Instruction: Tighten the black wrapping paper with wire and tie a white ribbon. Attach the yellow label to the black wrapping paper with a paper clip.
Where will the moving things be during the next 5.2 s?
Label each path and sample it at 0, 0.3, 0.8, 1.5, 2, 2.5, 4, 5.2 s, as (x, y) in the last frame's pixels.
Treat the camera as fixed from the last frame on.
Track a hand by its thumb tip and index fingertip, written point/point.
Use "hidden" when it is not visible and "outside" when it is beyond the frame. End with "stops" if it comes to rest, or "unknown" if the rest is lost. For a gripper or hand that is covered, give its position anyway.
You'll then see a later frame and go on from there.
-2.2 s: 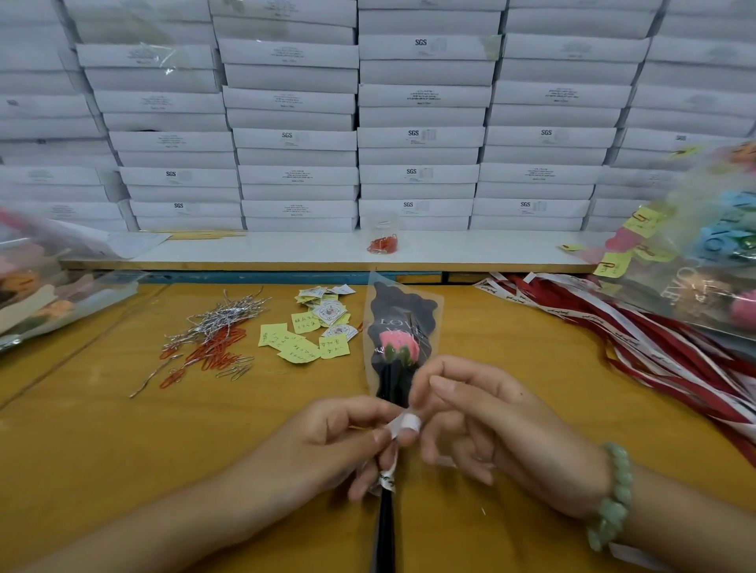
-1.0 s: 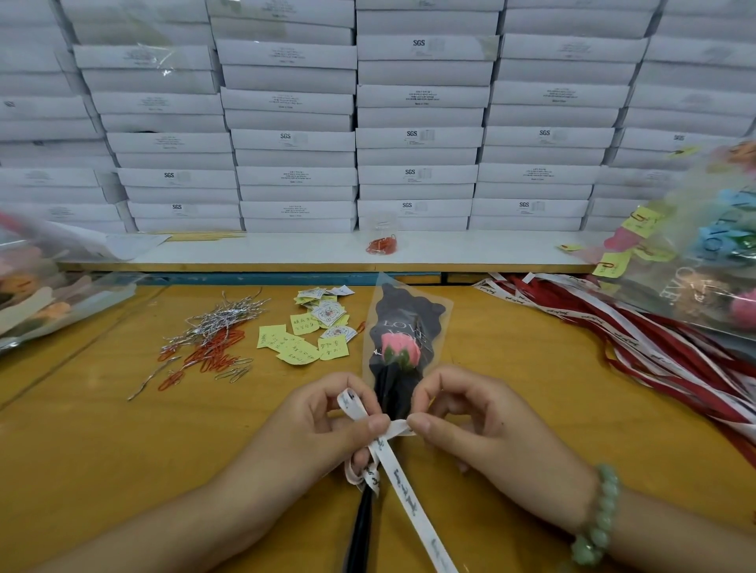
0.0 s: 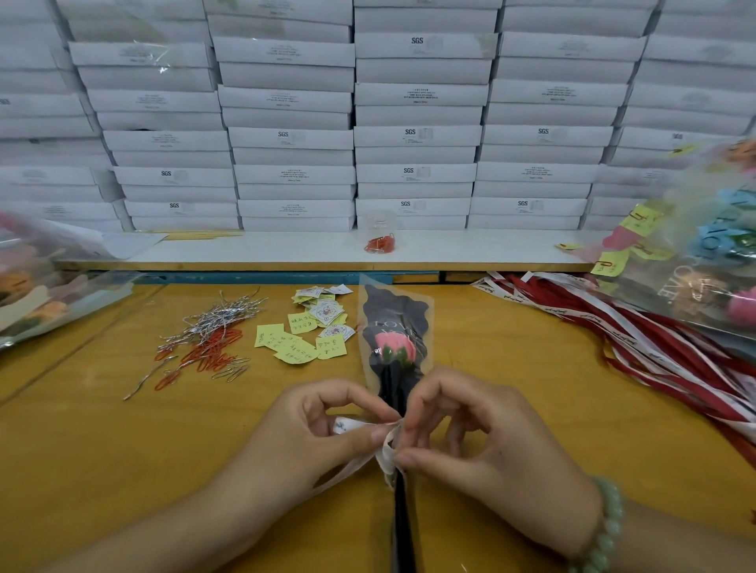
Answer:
pink rose in black wrapping paper: (396, 380) (393, 379) (396, 378) (399, 378) (403, 381) (385, 499) stops
white printed ribbon: (386, 442) (397, 447) (413, 452) (403, 440) (420, 452) (420, 457) hidden hidden
yellow paper label: (293, 346) (293, 346) (293, 346) (293, 346) (293, 346) (293, 346) hidden (309, 362)
left hand: (397, 436)/(392, 417) (402, 441)/(402, 428) (408, 448)/(422, 441) (379, 436)/(376, 418) (374, 480)/(370, 459) (358, 400)/(386, 384) unknown
right hand: (387, 456)/(405, 428) (385, 453)/(397, 409) (394, 442)/(401, 423) (418, 420)/(424, 403) (459, 433)/(459, 414) (442, 388)/(422, 368) unknown

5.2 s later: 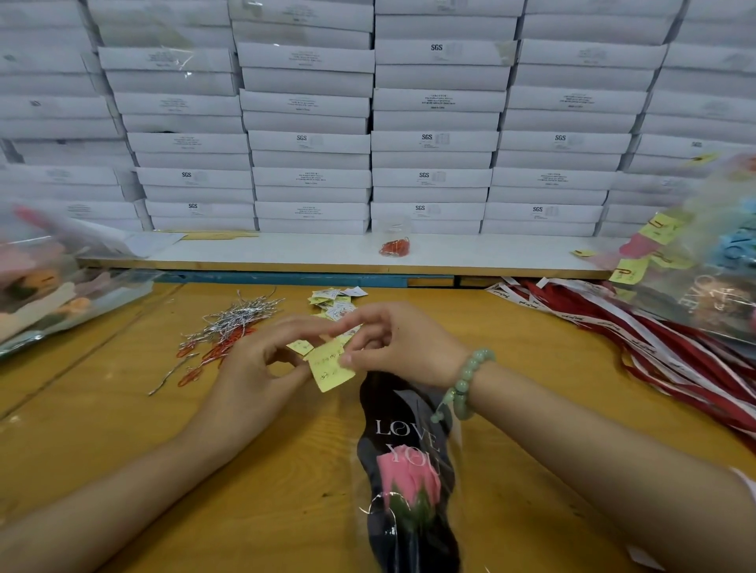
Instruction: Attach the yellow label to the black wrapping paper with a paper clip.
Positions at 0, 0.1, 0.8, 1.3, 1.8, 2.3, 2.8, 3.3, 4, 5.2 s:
yellow paper label: (331, 363) (348, 333) (401, 349) (399, 351) (397, 360) (395, 359) stops
left hand: (327, 363)/(344, 326) (318, 352)/(332, 306) (242, 323)/(261, 285) (248, 340)/(244, 346) (240, 360)/(254, 351) (236, 340)/(244, 334) unknown
right hand: (336, 359)/(328, 334) (356, 328)/(348, 307) (400, 330)/(402, 345) (398, 333)/(399, 345) (392, 343)/(399, 339) (392, 343)/(390, 336) (388, 343)/(391, 344) stops

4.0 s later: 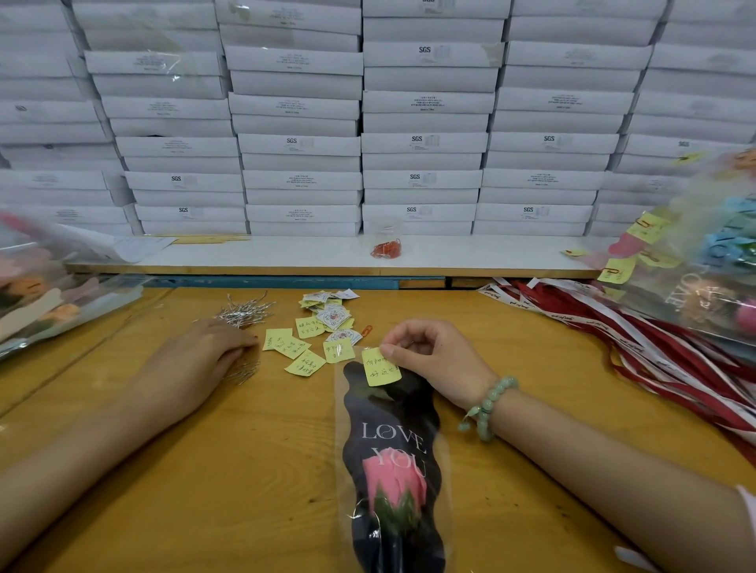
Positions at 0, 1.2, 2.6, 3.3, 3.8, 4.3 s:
yellow paper label: (380, 366) (378, 365) (366, 368) (364, 369) (367, 375) (367, 376)
red paper clip: hidden (302, 319) (370, 362) (395, 337) (380, 345) (381, 345)
left hand: (238, 347)/(259, 336) (297, 312)/(297, 309) (364, 360)/(365, 358) (368, 359)/(371, 342) (371, 362)/(370, 354) (370, 363)/(369, 356)
right hand: (377, 349)/(379, 351) (374, 348)/(376, 348) (379, 335)/(378, 333) (394, 324)/(382, 318) (377, 338)/(384, 333) (380, 332)/(384, 328)

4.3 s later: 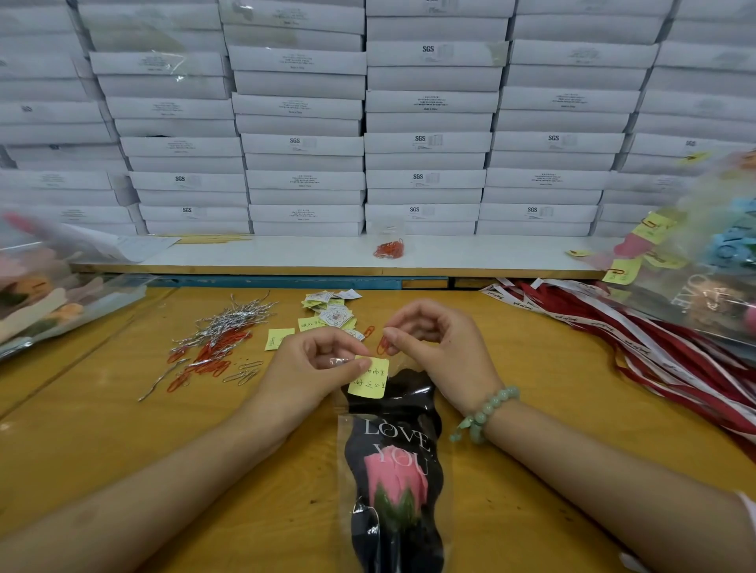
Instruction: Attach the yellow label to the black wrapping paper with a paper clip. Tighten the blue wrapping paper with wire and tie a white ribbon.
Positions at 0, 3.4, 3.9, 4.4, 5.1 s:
left hand: (372, 364)/(371, 356) (338, 357)/(361, 344) (339, 361)/(364, 350) (337, 364)/(364, 364) (314, 268)/(341, 286)

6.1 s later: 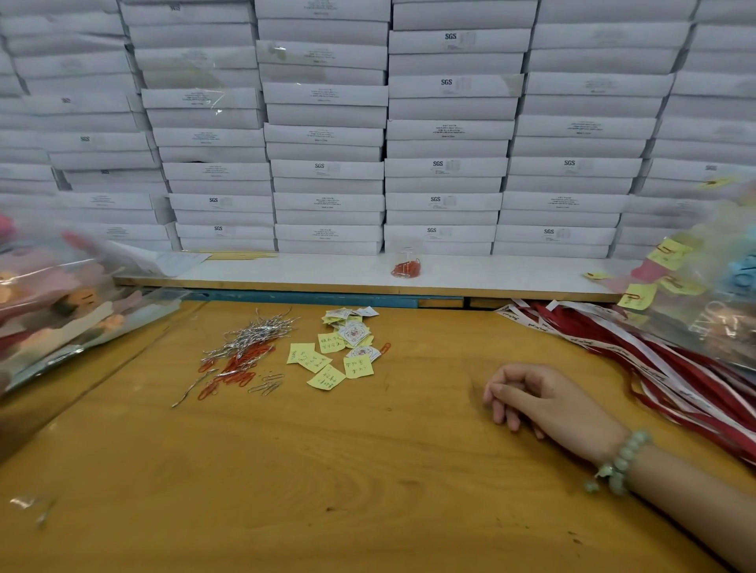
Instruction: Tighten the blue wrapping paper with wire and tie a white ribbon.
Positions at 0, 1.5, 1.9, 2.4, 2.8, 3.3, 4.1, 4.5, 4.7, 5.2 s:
orange rose in blue wrapping paper: hidden hidden hidden (402, 387) (409, 388) (419, 381) (417, 385) stops

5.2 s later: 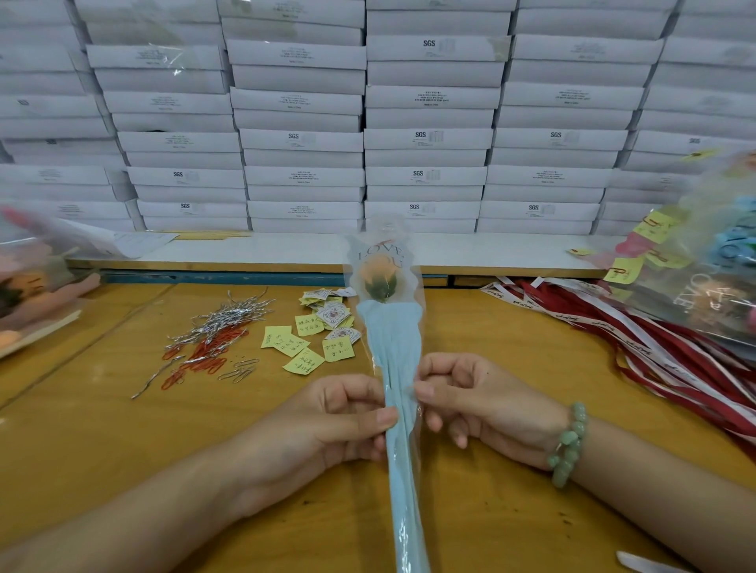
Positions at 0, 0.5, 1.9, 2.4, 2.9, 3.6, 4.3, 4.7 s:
orange rose in blue wrapping paper: (398, 372) (396, 373) (419, 374) (418, 376) (419, 375) (417, 373) (420, 376) (424, 372)
silver twist wire: (152, 377) (152, 377) (152, 377) hidden hidden (423, 423) (410, 424) (402, 414)
left hand: (406, 420)/(417, 413) (404, 432)/(417, 419) (193, 291)/(179, 306) unknown
right hand: (410, 394)/(403, 391) (406, 425)/(400, 413) (413, 427)/(397, 397) (413, 432)/(397, 401) (413, 432)/(395, 401) (406, 432)/(389, 393) (411, 412)/(385, 395) (412, 428)/(386, 395)

